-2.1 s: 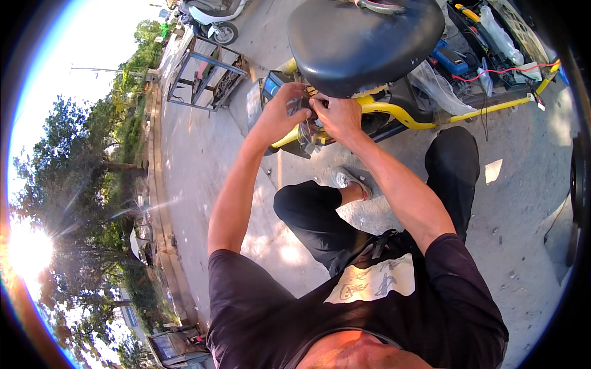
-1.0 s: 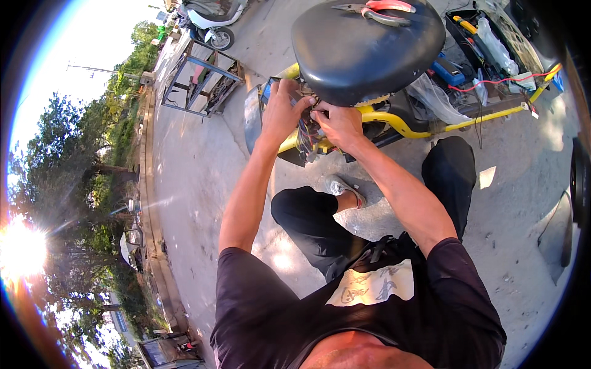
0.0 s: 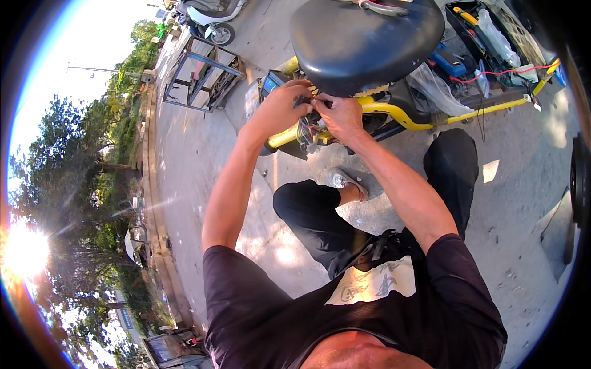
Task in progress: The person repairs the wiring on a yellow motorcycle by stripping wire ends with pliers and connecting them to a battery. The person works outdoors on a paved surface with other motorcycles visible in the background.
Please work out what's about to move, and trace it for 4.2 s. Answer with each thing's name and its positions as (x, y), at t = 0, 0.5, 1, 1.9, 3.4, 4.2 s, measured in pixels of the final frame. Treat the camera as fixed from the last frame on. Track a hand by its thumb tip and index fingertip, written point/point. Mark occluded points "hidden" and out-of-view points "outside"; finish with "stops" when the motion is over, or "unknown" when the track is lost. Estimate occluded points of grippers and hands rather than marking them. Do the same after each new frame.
roll of black electrical tape: (301, 101) (303, 94) (304, 88) (301, 105) stops
left hand: (305, 108)/(310, 96) (309, 106)/(305, 84) (310, 96)/(304, 88) (312, 116)/(307, 93) (305, 104)/(307, 95) (309, 111)/(300, 92)

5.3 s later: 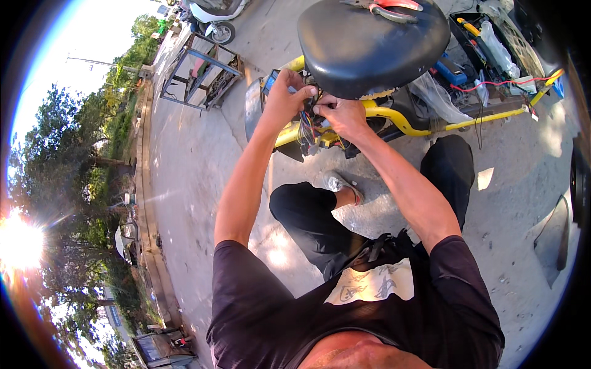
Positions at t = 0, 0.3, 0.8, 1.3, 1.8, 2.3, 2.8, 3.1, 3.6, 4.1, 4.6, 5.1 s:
roll of black electrical tape: (309, 89) (309, 98) (301, 97) (298, 105) (312, 98) (313, 93) (313, 93) (313, 95) (311, 93) (307, 91) (305, 89) (302, 87)
left hand: (312, 91)/(305, 89) (308, 100)/(311, 90) (310, 100)/(309, 99) (310, 108)/(301, 92) (308, 108)/(302, 94) (303, 101)/(304, 93) (303, 103)/(300, 96) (306, 104)/(304, 98) (307, 108)/(315, 99) (309, 106)/(315, 95) (301, 99)/(308, 94) (311, 92)/(306, 82)

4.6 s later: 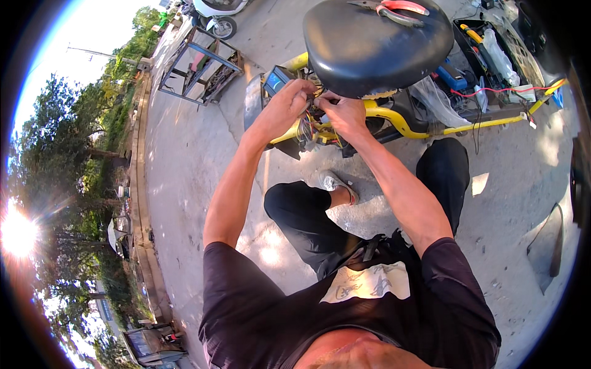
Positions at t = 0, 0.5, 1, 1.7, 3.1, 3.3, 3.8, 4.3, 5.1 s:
roll of black electrical tape: (308, 85) (305, 84) hidden hidden (312, 83) (306, 87) (307, 95) (306, 95) (310, 109)
left hand: (304, 95)/(311, 90) (314, 89)/(310, 78) (308, 99)/(312, 88) (307, 98)/(307, 94) (316, 95)/(309, 80) (317, 90)/(308, 84) (308, 109)/(311, 82) (312, 103)/(310, 84) (306, 104)/(310, 95)

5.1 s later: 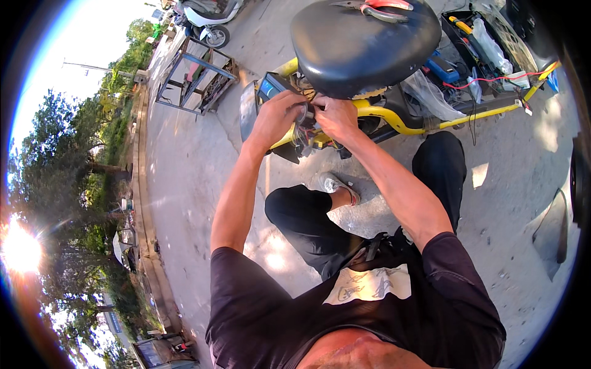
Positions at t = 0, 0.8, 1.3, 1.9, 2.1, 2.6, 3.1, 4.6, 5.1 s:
roll of black electrical tape: (304, 113) (304, 91) (307, 92) (296, 99) (292, 101) (298, 94) (315, 97) hidden hidden
bundle of colored wires with connectors: (307, 130) (307, 123) (308, 124) (307, 127) (305, 126) (308, 123) (312, 127) (359, 83) (346, 97)
left hand: (300, 108)/(303, 99) (295, 103)/(296, 95) (299, 113)/(306, 101) (298, 105)/(300, 101) (302, 110)/(303, 101) (304, 103)/(304, 94) (312, 111)/(308, 98) (351, 78)/(344, 79) (334, 87)/(333, 89)
right hand: (309, 106)/(312, 110) (310, 107)/(312, 107) (310, 108)/(312, 106) (311, 108)/(311, 106) (309, 108)/(311, 106) (312, 101)/(313, 103) (316, 107)/(320, 100) (359, 72)/(353, 69) (337, 84)/(333, 80)

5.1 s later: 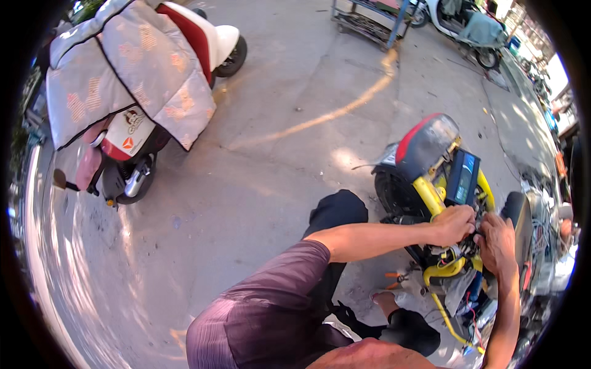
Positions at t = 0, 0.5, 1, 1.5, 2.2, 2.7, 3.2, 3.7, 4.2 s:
roll of black electrical tape: hidden (485, 217) (490, 223) hidden hidden (540, 272) stops
bundle of colored wires with connectors: (467, 246) (467, 245) (470, 256) (462, 261) (471, 268) (467, 256) (459, 250) (456, 242) (458, 250)
left hand: (471, 226)/(468, 223) (473, 230)/(469, 226) (480, 239)/(475, 230) (482, 240)/(473, 238) (476, 259)/(472, 256) (484, 235)/(474, 240) (484, 238)/(476, 234) (475, 228)/(461, 219) (475, 251)/(478, 241)
right hand: (479, 239)/(484, 235) (486, 231)/(492, 228) (493, 234)/(494, 233) (486, 242)/(492, 245) (525, 215)/(527, 217) (533, 281)/(545, 274) (467, 249)/(468, 246) (469, 248)/(468, 241) (468, 246)/(468, 239)

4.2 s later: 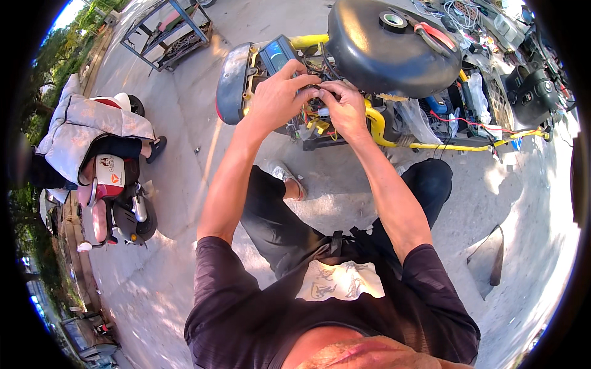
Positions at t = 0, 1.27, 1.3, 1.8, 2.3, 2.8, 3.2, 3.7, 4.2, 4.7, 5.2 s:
bundle of colored wires with connectors: (313, 103) (313, 104) (313, 104) (312, 104) (315, 104) (323, 103) (325, 101) (313, 105) (314, 108) (307, 108) (308, 108)
left hand: (314, 90)/(311, 82) (311, 87)/(311, 84) (311, 87)/(310, 85) (308, 80)/(309, 82) (317, 84)/(313, 83) (320, 75)/(315, 73) (318, 77)/(313, 72) (299, 135)/(298, 118) (293, 103)/(283, 98) (302, 135)/(286, 121) (288, 119)/(305, 114)
right hand: (320, 92)/(321, 88) (319, 93)/(318, 89) (318, 94)/(318, 89) (320, 92)/(321, 90) (319, 89)/(321, 88) (341, 120)/(349, 102) (344, 121)/(349, 109) (341, 130)/(345, 120) (332, 138)/(339, 122) (339, 94)/(346, 91) (347, 89)/(355, 88)

